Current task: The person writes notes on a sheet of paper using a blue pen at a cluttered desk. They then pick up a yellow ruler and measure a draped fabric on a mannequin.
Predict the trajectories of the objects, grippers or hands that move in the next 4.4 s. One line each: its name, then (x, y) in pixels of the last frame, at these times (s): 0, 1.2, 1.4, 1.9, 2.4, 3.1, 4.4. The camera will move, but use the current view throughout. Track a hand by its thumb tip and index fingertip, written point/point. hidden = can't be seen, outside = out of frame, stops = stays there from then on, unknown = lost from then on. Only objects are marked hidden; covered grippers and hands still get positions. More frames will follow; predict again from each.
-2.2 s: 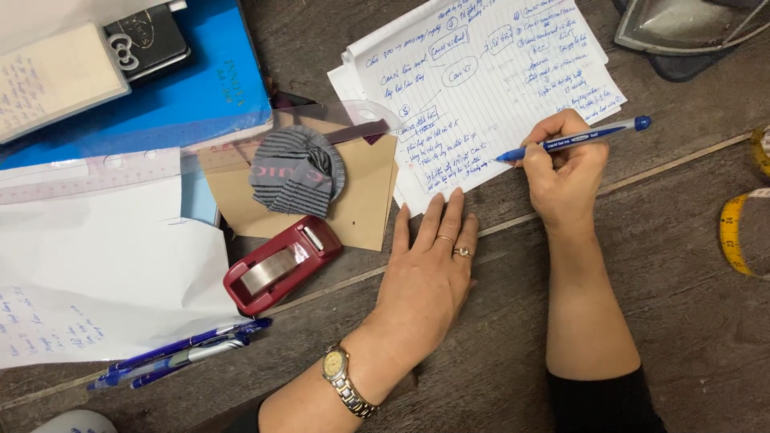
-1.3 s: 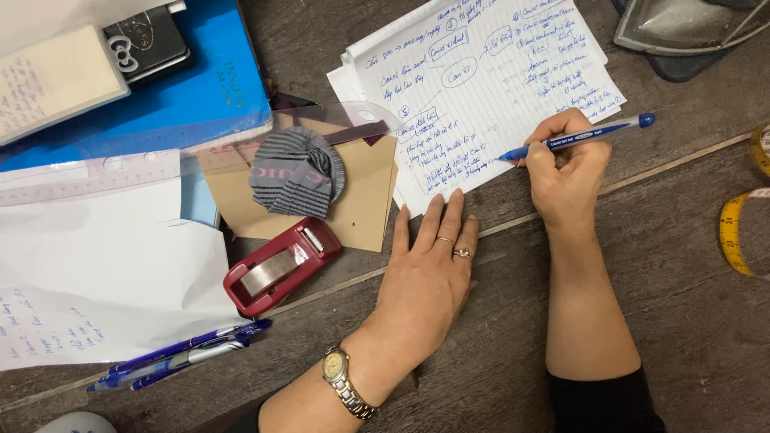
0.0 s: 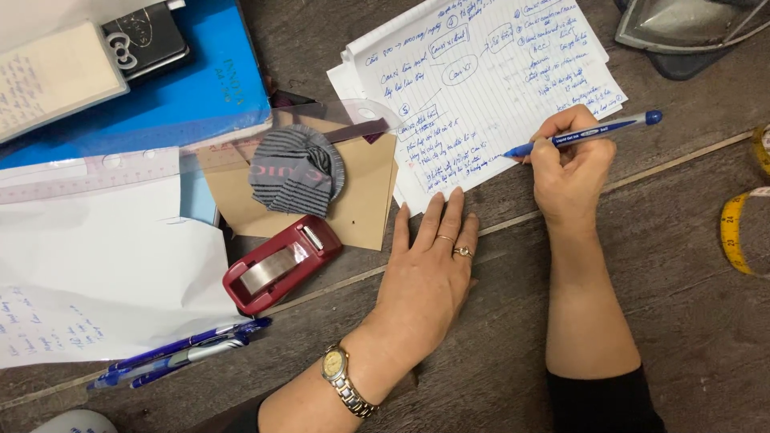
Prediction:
blue ballpoint pen: (582, 135) (566, 141) stops
right hand: (545, 143)/(540, 140) (526, 139)/(526, 139) stops

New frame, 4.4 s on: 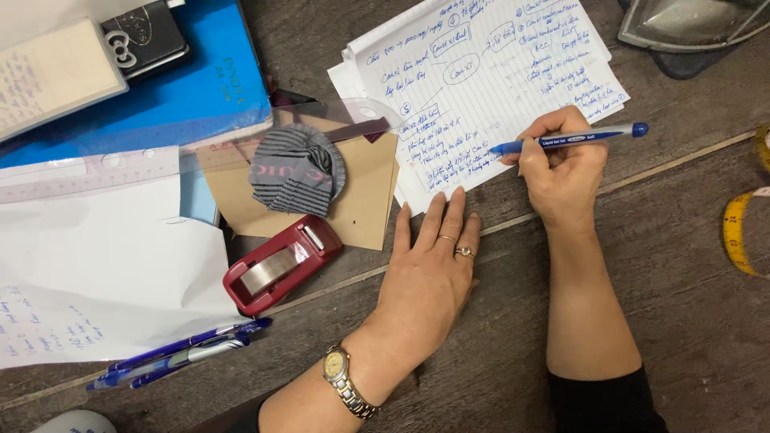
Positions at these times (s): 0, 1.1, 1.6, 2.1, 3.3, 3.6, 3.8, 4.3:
blue ballpoint pen: (569, 138) (575, 137) (574, 135) (578, 136) (584, 134) stops
right hand: (529, 137)/(527, 138) (536, 137)/(533, 137) (532, 134)/(532, 136) (537, 133)/(537, 134) (542, 133)/(541, 134) (544, 135)/(544, 135) (545, 132)/(543, 132) (550, 132)/(548, 130)

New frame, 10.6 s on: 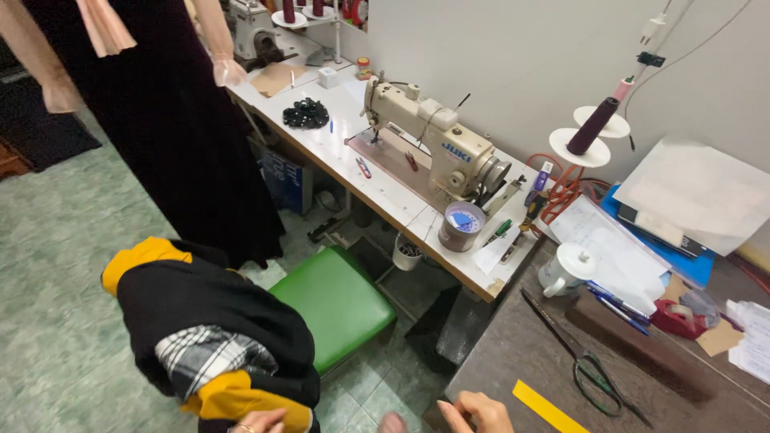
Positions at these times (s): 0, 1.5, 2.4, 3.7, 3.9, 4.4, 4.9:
yellow ruler: (553, 410) hidden outside (248, 318) (32, 322) outside outside
left hand: (280, 423)/(285, 409) (196, 308)/(195, 295) (225, 361)/(236, 350) (242, 340)/(239, 309) (75, 312)/(107, 303) outside outside
right hand: (440, 404)/(465, 423) (284, 222)/(298, 233) (521, 408)/(540, 373) (251, 331)/(246, 289) (55, 344)/(57, 291) outside outside

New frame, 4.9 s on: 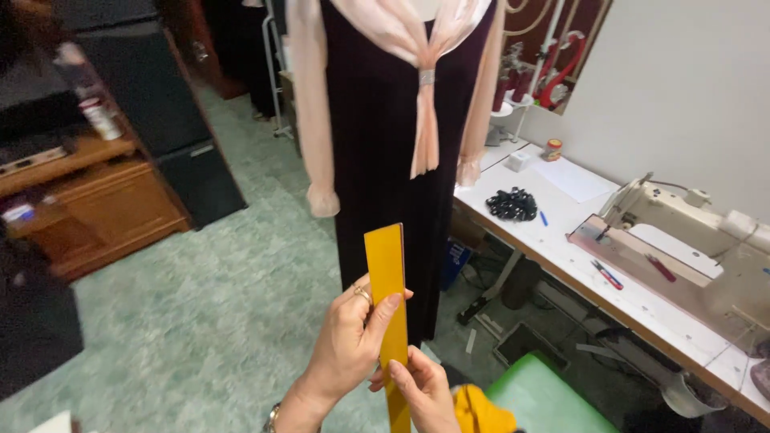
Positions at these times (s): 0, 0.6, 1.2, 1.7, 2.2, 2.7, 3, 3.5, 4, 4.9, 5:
yellow ruler: (393, 334) (430, 222) (421, 183) (449, 177) (471, 174) (483, 179) (481, 179) (480, 177) (456, 140) (462, 139) (398, 144)
left hand: (394, 296)/(407, 297) (431, 170)/(430, 177) (409, 117)/(414, 108) (410, 109)/(419, 108) (430, 113)/(434, 110) (437, 137)/(447, 147) (433, 138)/(439, 139) (430, 143)/(434, 146) (426, 149)/(429, 155) (403, 150)/(404, 142) (379, 145)/(383, 138)
right hand: (393, 364)/(385, 366) (428, 252)/(424, 262) (425, 210)/(420, 221) (450, 191)/(425, 211) (477, 184)/(440, 202) (488, 188)/(452, 204) (485, 187)/(451, 203) (481, 186)/(450, 202) (429, 154)/(437, 143) (430, 158)/(417, 164) (396, 161)/(380, 172)

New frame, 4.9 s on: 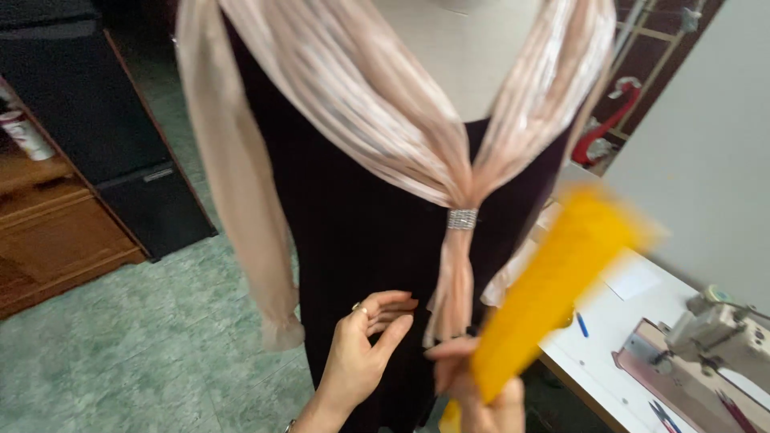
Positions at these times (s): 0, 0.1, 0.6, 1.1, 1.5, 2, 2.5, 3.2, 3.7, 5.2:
yellow ruler: (523, 331) (401, 326) (163, 334) (139, 279) (117, 196) (150, 146) (204, 63) (204, 14) outside outside
left hand: (408, 320)/(410, 296) (366, 312)/(374, 291) (105, 396)/(128, 356) (88, 369)/(103, 362) (94, 213)/(99, 220) (147, 142)/(136, 145) (152, 22)/(155, 25) outside/(179, 1) outside outside
right hand: (461, 370)/(433, 355) (395, 395)/(365, 372) (133, 382)/(99, 403) (137, 262)/(127, 293) (160, 165)/(157, 185) (137, 156)/(149, 153) (200, 68)/(201, 76) (205, 17)/(205, 23) outside outside

